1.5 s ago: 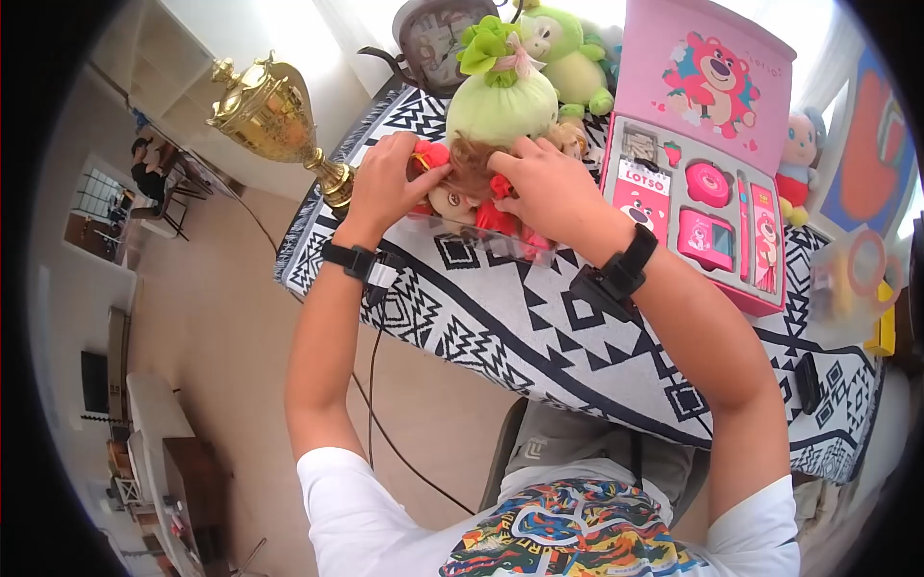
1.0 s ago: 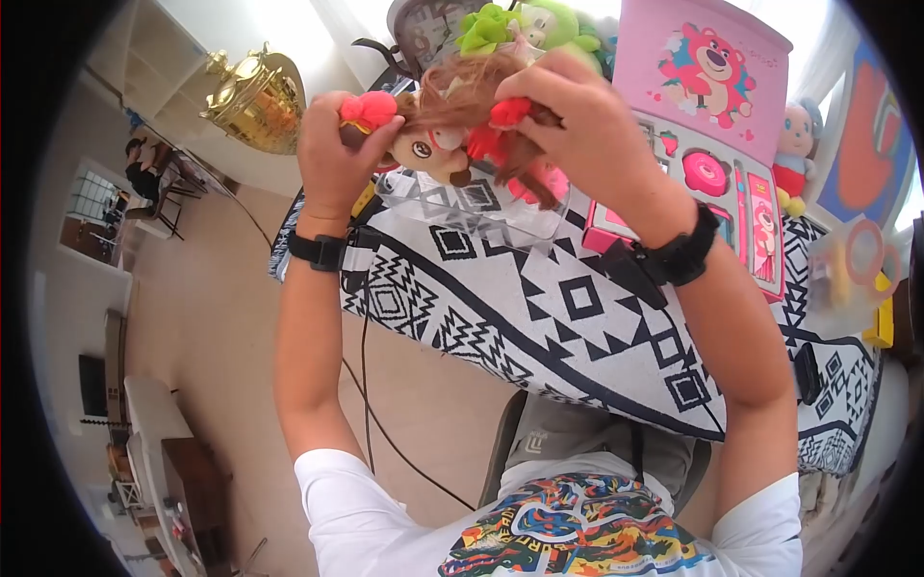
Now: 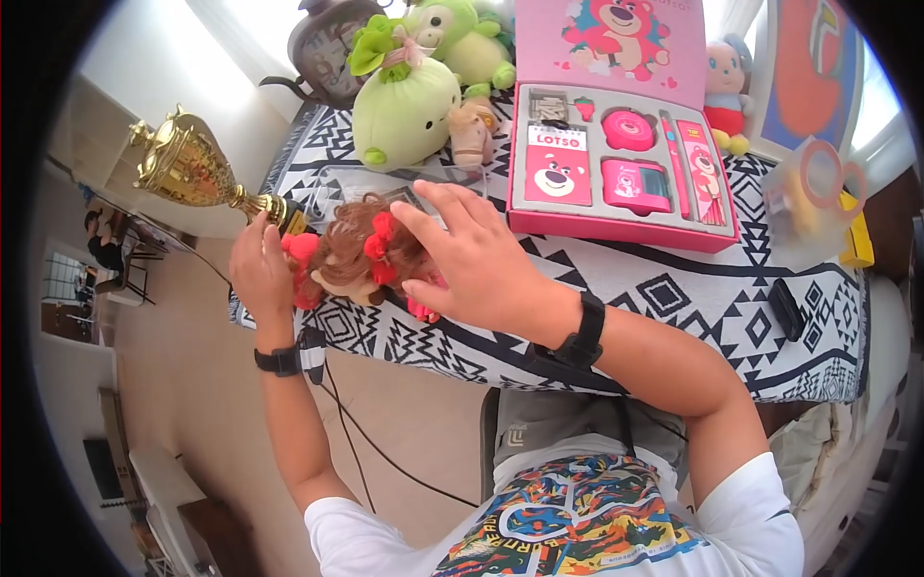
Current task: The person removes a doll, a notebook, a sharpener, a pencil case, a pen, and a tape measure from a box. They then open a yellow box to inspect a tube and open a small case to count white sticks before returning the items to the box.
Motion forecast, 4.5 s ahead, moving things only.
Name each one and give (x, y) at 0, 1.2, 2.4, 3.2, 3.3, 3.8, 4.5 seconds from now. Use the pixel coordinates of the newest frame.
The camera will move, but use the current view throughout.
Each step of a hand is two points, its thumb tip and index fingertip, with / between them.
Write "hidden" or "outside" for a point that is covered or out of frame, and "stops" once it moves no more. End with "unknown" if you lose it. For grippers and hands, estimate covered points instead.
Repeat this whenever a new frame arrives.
brown-haired doll in red dress: (364, 257) (344, 254) stops
small clear case with pink label: (547, 105) (551, 105) (558, 100) (555, 90) (584, 83) (831, 310) (780, 291)
black cord loop: hidden (544, 100) (551, 94) (535, 76) (558, 70) (835, 353) (774, 330)
left hand: (274, 226)/(264, 214) (557, 144)/(535, 91) (552, 114)/(552, 66) (547, 84)/(537, 69) (573, 89)/(564, 56) (668, 310)/(688, 282) (678, 289)/(685, 265)
right hand: (416, 281)/(400, 208) (549, 115)/(543, 96) (553, 94)/(553, 89) (554, 101)/(553, 83) (593, 99)/(589, 79) (812, 345)/(828, 317) (772, 318)/(776, 296)

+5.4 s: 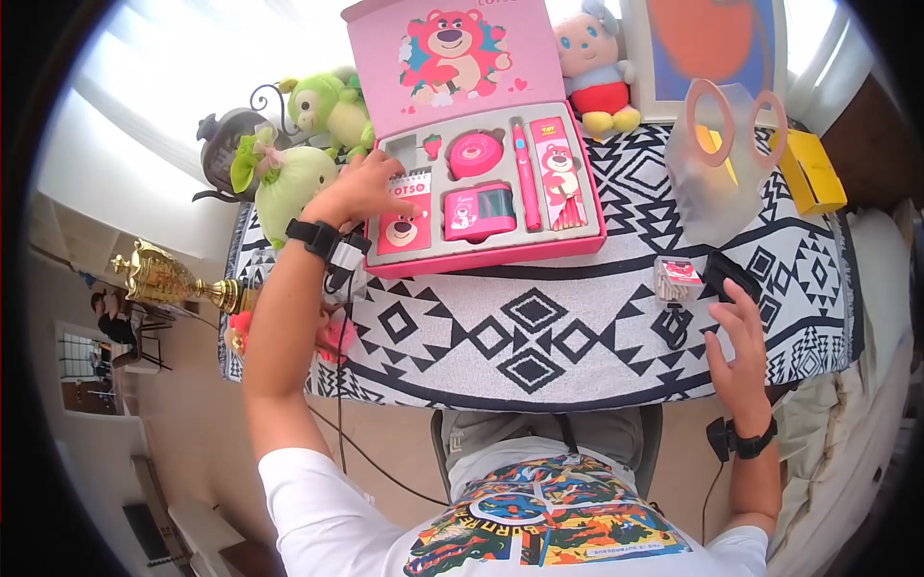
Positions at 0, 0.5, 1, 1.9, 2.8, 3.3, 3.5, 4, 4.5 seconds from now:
pink Lotso spiral notebook: (406, 212) (402, 205) (379, 338) (375, 325) stops
pink pencil sharpener: (479, 211) (479, 211) (479, 211) (467, 211) (466, 211) (468, 206) (465, 208) (454, 320) (466, 326)
left hand: (412, 212)/(392, 177) (403, 194)/(385, 167) (382, 326)/(378, 301) (444, 282)/(427, 229) (446, 287)/(430, 232) (446, 288)/(431, 231) (448, 287)/(433, 231) (451, 351)/(426, 272) (454, 360)/(441, 292)
right hand: (715, 337)/(712, 308) (592, 353)/(577, 334) (493, 229)/(481, 197) (480, 234)/(463, 194) (483, 233)/(468, 192) (476, 230)/(465, 179) (470, 228)/(458, 178) (468, 341)/(449, 303) (559, 232)/(543, 199)

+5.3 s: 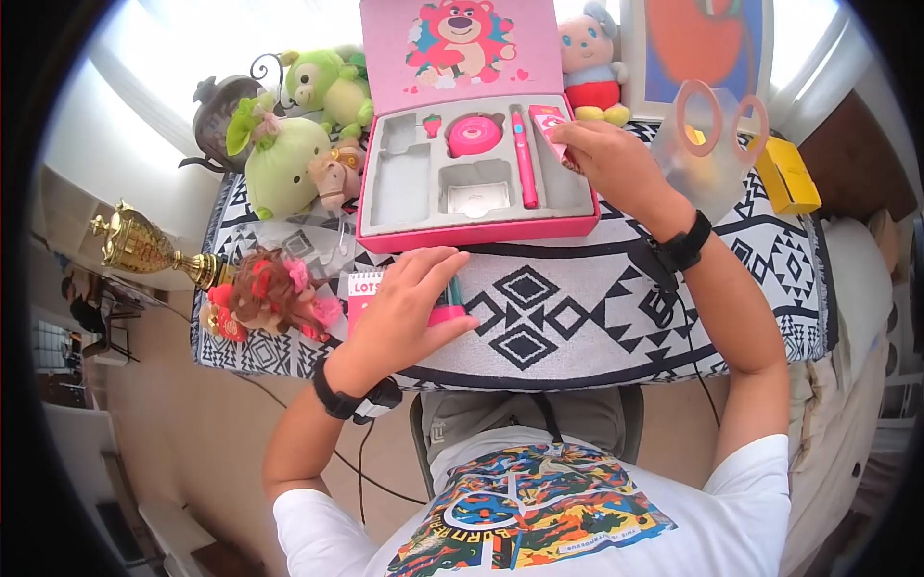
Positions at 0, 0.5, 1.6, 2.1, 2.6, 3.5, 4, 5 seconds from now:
small clear case with pink label: (664, 261) (664, 261) (678, 252) hidden hidden hidden (676, 238) (676, 238)
long pink pencil box: (553, 137) (661, 244) (631, 219) (611, 233) stops
thick pink pen: (523, 157) (523, 157) (523, 157) (523, 157) (524, 169) (528, 161) (571, 286) (540, 277)
left hand: (465, 318)/(464, 253) (641, 280)/(650, 267) (646, 240)/(604, 212) (539, 177)/(513, 161) (477, 152)/(466, 119) (471, 165)/(468, 126) (441, 327)/(444, 264) (475, 296)/(477, 284)
right hand: (568, 152)/(559, 141) (643, 313)/(646, 286) (675, 277)/(677, 242) (544, 147)/(541, 128) (517, 130)/(523, 121) (513, 103)/(526, 85) (600, 298)/(619, 281) (523, 205)/(524, 174)

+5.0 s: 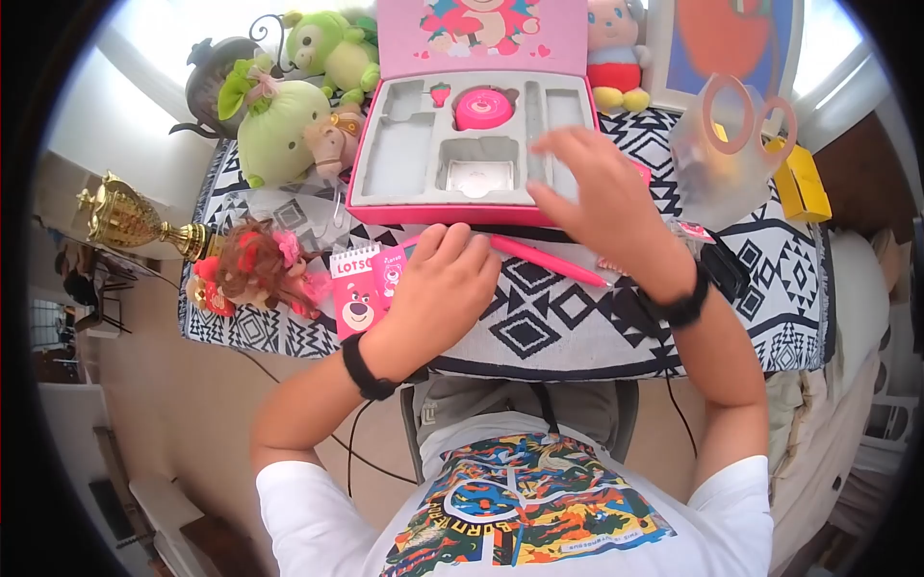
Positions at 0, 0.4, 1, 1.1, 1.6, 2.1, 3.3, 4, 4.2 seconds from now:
left hand: (479, 279)/(482, 266) (482, 253)/(470, 235) (435, 126)/(433, 102) (435, 127)/(433, 102) (460, 121)/(451, 111) (450, 132)/(442, 96) (447, 152)/(449, 119) (453, 146)/(445, 126) (446, 157)/(440, 133)
right hand: (539, 185)/(543, 151) (464, 124)/(489, 84) (464, 125)/(494, 77) (462, 119)/(494, 75) (462, 112)/(499, 83) (460, 133)/(491, 92) (460, 121)/(500, 81) (468, 132)/(498, 106) (462, 101)/(481, 88)

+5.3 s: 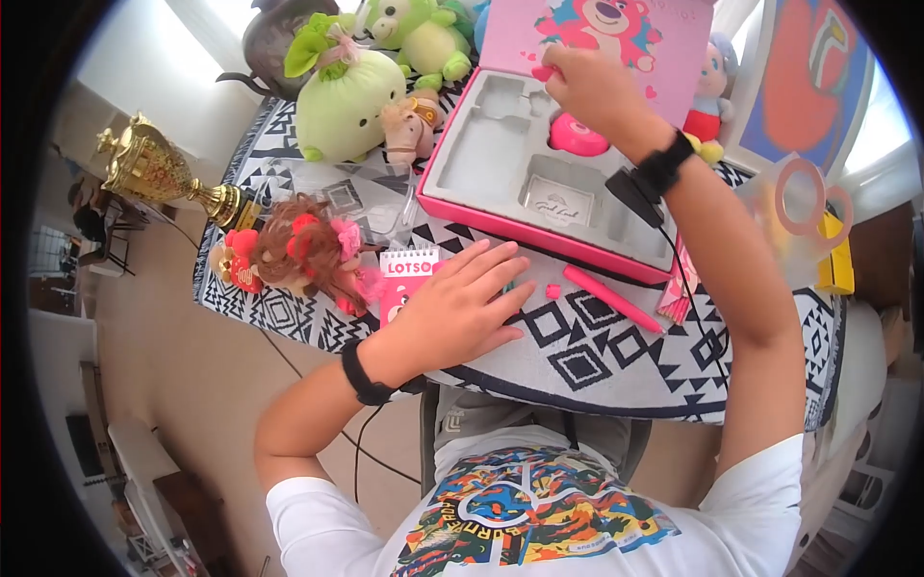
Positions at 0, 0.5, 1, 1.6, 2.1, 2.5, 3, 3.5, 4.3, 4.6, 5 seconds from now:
strawberry-shaped eraser: (543, 72) (537, 339) (540, 341) stops
translucent bag with pink ring handles: (798, 219) (798, 219) (793, 243) (774, 229) (793, 230) (841, 239) (818, 245) (784, 154) (822, 230) (804, 210) (790, 205)
small yellow toy package: hidden hidden (805, 252) (814, 246) (821, 240) (827, 236) (833, 254) (801, 281) (786, 283) stops
left hand: (512, 334)/(528, 294) (532, 396)/(544, 385) (614, 418)/(631, 404) (703, 447)/(721, 430) (769, 368)/(771, 330) (818, 186)/(799, 202) (807, 209)/(799, 219) (761, 144)/(768, 152) (793, 194)/(793, 204) (754, 264)/(730, 205) (572, 216)/(563, 191)
right hand: (557, 72)/(554, 66) (566, 354)/(564, 344) (829, 211)/(823, 203) (760, 201)/(754, 196) (750, 201)/(732, 190) (831, 238)/(826, 203) (850, 249)/(837, 240) (807, 277)/(814, 250) (850, 259)/(844, 233) (829, 232)/(827, 214) (820, 213)/(809, 213)

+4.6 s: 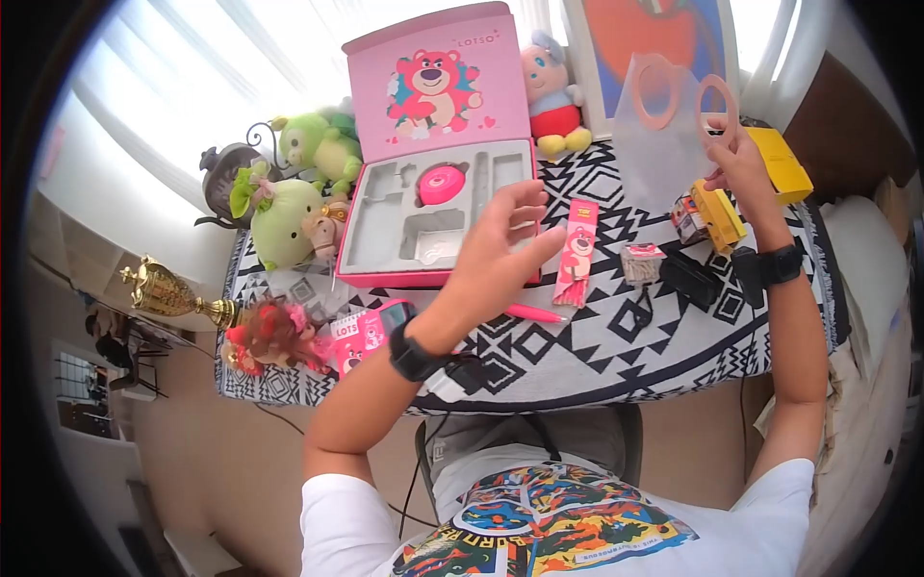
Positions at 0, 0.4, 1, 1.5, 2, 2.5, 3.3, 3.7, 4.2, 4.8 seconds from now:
round pink tape measure: (440, 183) (440, 183) (440, 183) (431, 182) (433, 182) (431, 180) (439, 178) (442, 178) (437, 177) (448, 144)
translucent bag with pink ring handles: (667, 137) (646, 142) stops
left hand: (554, 220)/(536, 182) (429, 253)/(422, 237) (448, 279)/(443, 261) (435, 227)/(419, 191) (437, 234)/(416, 190) (441, 234)/(418, 189) (429, 195)/(428, 173) (430, 200)/(431, 170) (435, 203)/(432, 164) (420, 192)/(411, 157)
right hand: (706, 140)/(705, 125) (678, 129)/(686, 137) (624, 189)/(631, 153) (424, 194)/(443, 163) (430, 199)/(449, 161) (428, 191)/(441, 156) (426, 188)/(463, 141) (426, 185)/(465, 142) (440, 207)/(454, 162) (435, 146)/(464, 129)

